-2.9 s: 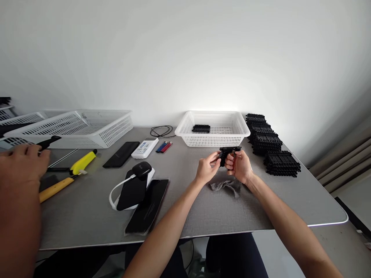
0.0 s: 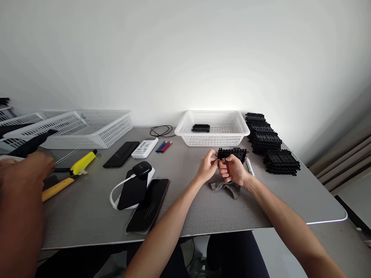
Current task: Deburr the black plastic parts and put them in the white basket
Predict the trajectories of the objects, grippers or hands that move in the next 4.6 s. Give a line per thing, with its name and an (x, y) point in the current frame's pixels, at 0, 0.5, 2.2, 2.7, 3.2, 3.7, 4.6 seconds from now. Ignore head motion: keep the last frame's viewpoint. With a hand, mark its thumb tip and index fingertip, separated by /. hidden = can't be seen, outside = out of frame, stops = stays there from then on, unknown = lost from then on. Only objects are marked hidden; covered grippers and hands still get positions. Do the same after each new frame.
black plastic part: (232, 154) (227, 153) (216, 144) (225, 152) (222, 152) (228, 153) (226, 151)
orange-handled deburring knife: (228, 166) (232, 160) (236, 153) (240, 153) (235, 156) (229, 161) (226, 161)
left hand: (220, 161)/(218, 158) (217, 157)/(214, 156) (212, 155)/(208, 150) (217, 153)/(218, 152) (216, 154)/(217, 151) (220, 158)/(222, 152) (218, 157)/(219, 152)
right hand: (225, 160)/(227, 166) (231, 155)/(232, 161) (226, 152)/(231, 155) (231, 152)/(234, 153) (233, 152)/(232, 160) (228, 157)/(229, 161) (225, 154)/(226, 161)

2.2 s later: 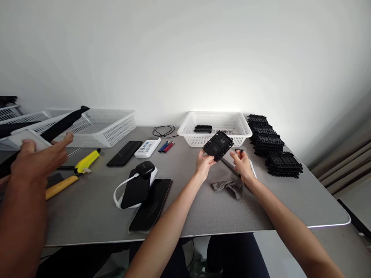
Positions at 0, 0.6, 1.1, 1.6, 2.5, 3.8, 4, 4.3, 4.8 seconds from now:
black plastic part: (218, 145) (227, 153) (224, 153) (230, 154) (228, 152) (225, 147) (223, 145) (224, 145) (234, 151)
orange-handled deburring knife: (238, 154) (243, 154) (238, 157) (232, 162) (229, 162) (242, 154) (242, 153) (231, 161) (230, 165)
left hand: (215, 156)/(210, 151) (220, 154)/(220, 153) (219, 155)/(220, 151) (222, 159)/(224, 153) (220, 157)/(222, 152) (217, 153)/(215, 148) (217, 153)/(214, 149) (218, 154)/(215, 149) (223, 159)/(222, 155)
right hand: (228, 153)/(233, 156) (233, 153)/(236, 154) (235, 153)/(235, 161) (231, 158)/(231, 163) (227, 155)/(228, 162) (232, 155)/(238, 155) (234, 153)/(239, 155) (231, 154)/(229, 161) (228, 160)/(228, 166)

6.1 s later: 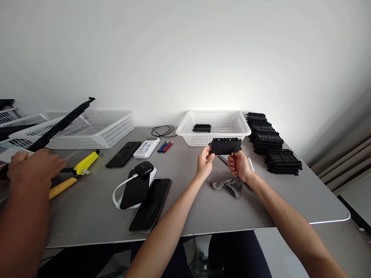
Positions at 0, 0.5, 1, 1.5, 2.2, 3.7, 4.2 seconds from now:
black plastic part: (225, 146) (213, 141) (213, 140) (218, 148) (224, 157) (221, 155) (226, 158)
orange-handled deburring knife: (234, 159) (224, 160) (218, 169) (223, 169) stops
metal file with black and yellow handle: (225, 161) (225, 161) (225, 161) (230, 172) (238, 149) (232, 152) (231, 159)
left hand: (216, 152)/(215, 149) (208, 149)/(205, 146) (206, 149)/(204, 147) (208, 153)/(207, 156) (209, 159)/(212, 162) (217, 155)/(215, 152) (221, 157)/(216, 154)
right hand: (233, 154)/(233, 160) (220, 162)/(223, 164) (222, 170)/(220, 166) (241, 173)/(241, 174) (242, 153)/(242, 153) (234, 154)/(237, 161) (229, 158)/(240, 166)

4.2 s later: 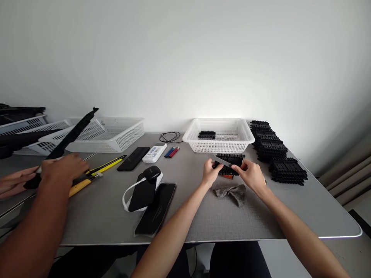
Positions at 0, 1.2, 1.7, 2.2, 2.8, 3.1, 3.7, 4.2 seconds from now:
black plastic part: (230, 164) (225, 162) (222, 159) (221, 160) (225, 163) (232, 168) (227, 170) (230, 166)
metal file with black and yellow handle: (234, 167) (236, 163) (239, 161) (242, 158) (245, 156) (244, 156) (241, 158) (247, 155)
left hand: (225, 164)/(220, 160) (221, 161)/(217, 157) (219, 160)/(215, 156) (219, 160)/(214, 156) (222, 161)/(218, 157) (229, 167)/(224, 165) (225, 163)/(220, 160) (209, 159)/(213, 161)
right hand: (232, 165)/(244, 173) (236, 162)/(246, 170) (240, 160)/(250, 169) (242, 158)/(252, 168) (240, 159)/(245, 161) (237, 161)/(244, 161) (235, 163)/(237, 165) (239, 160)/(246, 166)

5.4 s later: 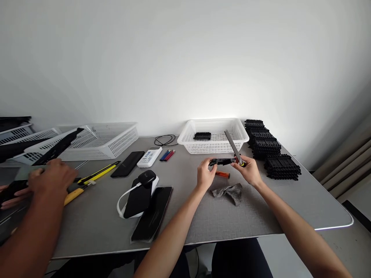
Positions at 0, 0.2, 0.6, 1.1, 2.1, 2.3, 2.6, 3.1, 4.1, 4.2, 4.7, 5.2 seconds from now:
black plastic part: (223, 161) (222, 164) (217, 162) (219, 165) (217, 165) (217, 165) (215, 162) (222, 163) (224, 163) (219, 161) stops
metal file with black and yellow handle: (237, 154) (238, 155) (231, 158) (229, 162) (234, 158) (232, 160) (233, 157) (238, 153) (229, 166) (231, 162) (232, 161) (234, 158)
left hand: (216, 163)/(217, 160) (219, 163)/(217, 163) (214, 160)/(212, 159) (216, 162)/(211, 161) (214, 163)/(208, 161) (213, 162)/(207, 161) (211, 161)/(205, 159) (218, 162)/(215, 158) (219, 163)/(214, 160) (216, 161)/(210, 158) stops
right hand: (231, 164)/(235, 165) (232, 162)/(233, 162) (233, 159)/(233, 167) (230, 162)/(236, 174) (235, 160)/(238, 166) (234, 161)/(236, 167) (233, 160)/(233, 166) (234, 159)/(239, 166) (228, 164)/(240, 170) (232, 161)/(243, 169) (233, 160)/(244, 167) (235, 158)/(246, 166)

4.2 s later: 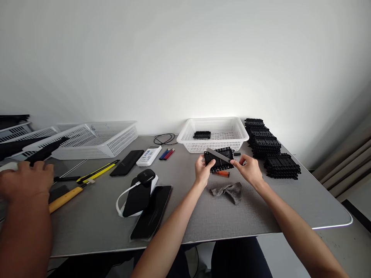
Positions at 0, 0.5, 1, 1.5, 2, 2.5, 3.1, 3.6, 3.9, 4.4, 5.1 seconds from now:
black plastic part: (219, 160) (220, 160) (219, 159) (217, 160) (217, 159) (226, 166) (220, 162) (221, 163) (221, 162) (220, 160) (222, 157)
metal file with black and yellow handle: (231, 161) (232, 160) (234, 157) (237, 154) (237, 155) (245, 156) (229, 161) (230, 162) (231, 162) (236, 155) (245, 156)
left hand: (216, 160)/(210, 157) (216, 160)/(210, 157) (216, 160)/(210, 157) (214, 160)/(208, 156) (214, 162)/(206, 158) (226, 166)/(221, 159) (220, 164)/(209, 155) (220, 164)/(210, 156) (220, 163)/(211, 156) (219, 163)/(212, 159) (206, 156)/(215, 153)
right hand: (231, 160)/(243, 168) (232, 159)/(243, 166) (235, 157)/(246, 165) (238, 155)/(249, 163) (236, 156)/(237, 162) (235, 158)/(237, 162) (231, 162)/(237, 173) (231, 161)/(238, 173) (232, 161)/(238, 172) (237, 155)/(233, 164) (234, 159)/(237, 159)

